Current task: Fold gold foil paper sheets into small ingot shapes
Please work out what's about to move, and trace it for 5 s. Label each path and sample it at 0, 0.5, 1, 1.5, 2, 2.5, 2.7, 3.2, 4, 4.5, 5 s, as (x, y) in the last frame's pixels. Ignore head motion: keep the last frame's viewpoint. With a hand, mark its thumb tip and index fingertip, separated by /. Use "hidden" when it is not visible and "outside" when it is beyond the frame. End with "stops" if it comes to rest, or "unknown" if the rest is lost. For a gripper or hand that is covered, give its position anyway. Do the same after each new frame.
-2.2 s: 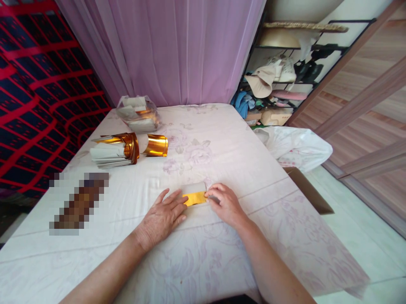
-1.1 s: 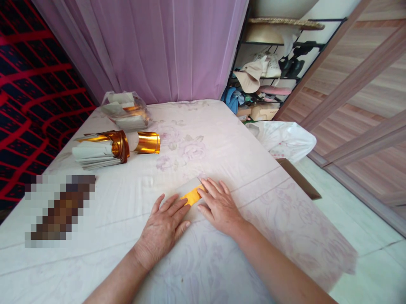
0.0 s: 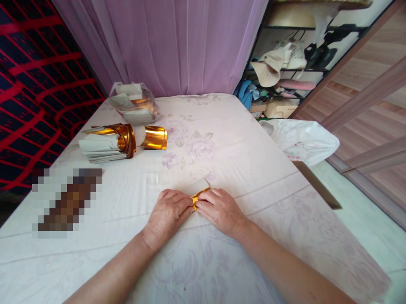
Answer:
right hand: (197, 207)/(197, 207) (196, 209)/(194, 205) (199, 204)/(197, 207) (201, 201)/(203, 207) (202, 199)/(205, 206) (203, 199)/(205, 206) (203, 199)/(205, 206) (203, 198)/(205, 206) (202, 199)/(205, 206) (202, 199)/(202, 202) (205, 202)/(204, 204)

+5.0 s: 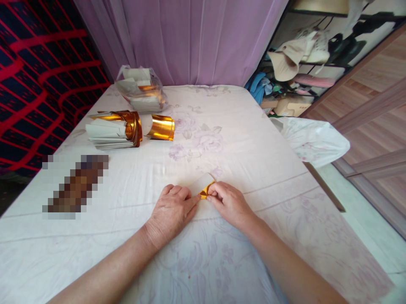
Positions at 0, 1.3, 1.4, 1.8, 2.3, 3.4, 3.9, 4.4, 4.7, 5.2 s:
right hand: (211, 196)/(210, 198) (208, 212)/(205, 197) (209, 212)/(205, 197) (210, 210)/(205, 197) (210, 209)/(205, 198) (211, 208)/(205, 197) (212, 209)/(205, 198) (210, 208)/(203, 201) (213, 208)/(207, 202) (226, 193)/(216, 187)

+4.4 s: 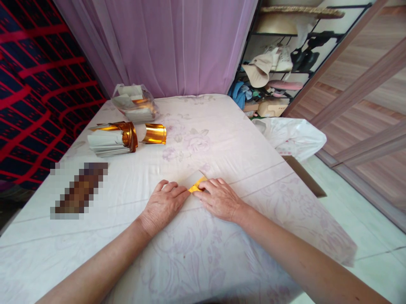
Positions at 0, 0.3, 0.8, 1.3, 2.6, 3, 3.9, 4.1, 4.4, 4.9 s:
left hand: (184, 198)/(189, 193) (184, 198)/(190, 193) (189, 195)/(188, 194) (192, 197)/(192, 190) (190, 200)/(194, 191) stops
right hand: (200, 200)/(194, 195) (203, 200)/(198, 195) (214, 186)/(205, 181) (211, 191)/(200, 187) (199, 192)/(197, 193) (201, 193)/(198, 192) (200, 185)/(200, 189) (200, 185)/(200, 189) (199, 185)/(200, 189) (203, 186)/(202, 189)

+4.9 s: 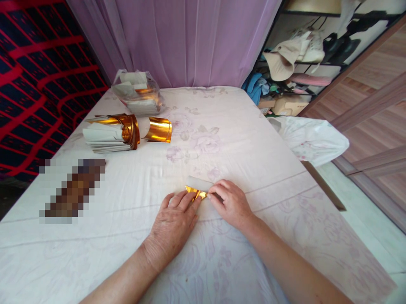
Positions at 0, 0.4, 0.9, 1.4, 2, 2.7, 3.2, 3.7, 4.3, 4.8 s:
left hand: (195, 212)/(202, 197) (195, 213)/(203, 198) (195, 213)/(203, 198) (195, 212)/(203, 197) (196, 213)/(203, 198) (196, 213)/(203, 198) (193, 214)/(201, 202) (193, 213)/(201, 202) (190, 210)/(197, 205) (189, 210)/(198, 206)

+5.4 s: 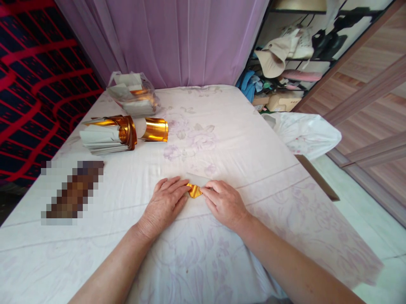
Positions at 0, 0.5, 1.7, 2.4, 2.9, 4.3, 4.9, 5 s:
left hand: (185, 196)/(191, 189) (189, 195)/(191, 190) (189, 193)/(189, 193) (191, 192)/(186, 197) (189, 190)/(184, 196) (187, 191)/(190, 190) stops
right hand: (207, 195)/(200, 193) (206, 196)/(199, 191) (202, 191)/(202, 194) (203, 189)/(206, 193) (201, 188)/(206, 193) (204, 188)/(201, 190) (195, 191)/(199, 190) (197, 191)/(199, 191)

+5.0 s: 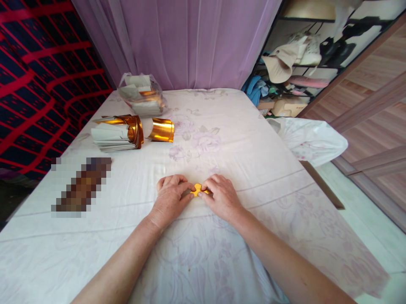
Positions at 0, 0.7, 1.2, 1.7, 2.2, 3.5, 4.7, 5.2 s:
left hand: (192, 193)/(195, 190) (194, 195)/(195, 191) (190, 193)/(194, 190) (183, 194)/(192, 189) (189, 194)/(194, 189) (187, 190)/(193, 191) (197, 198)/(200, 195) (196, 198)/(196, 195)
right hand: (201, 192)/(203, 191) (208, 190)/(202, 192) (211, 191)/(203, 191) (216, 191)/(204, 190) (213, 190)/(205, 190) (211, 196)/(208, 190) (210, 198)/(204, 200) (209, 198)/(202, 199)

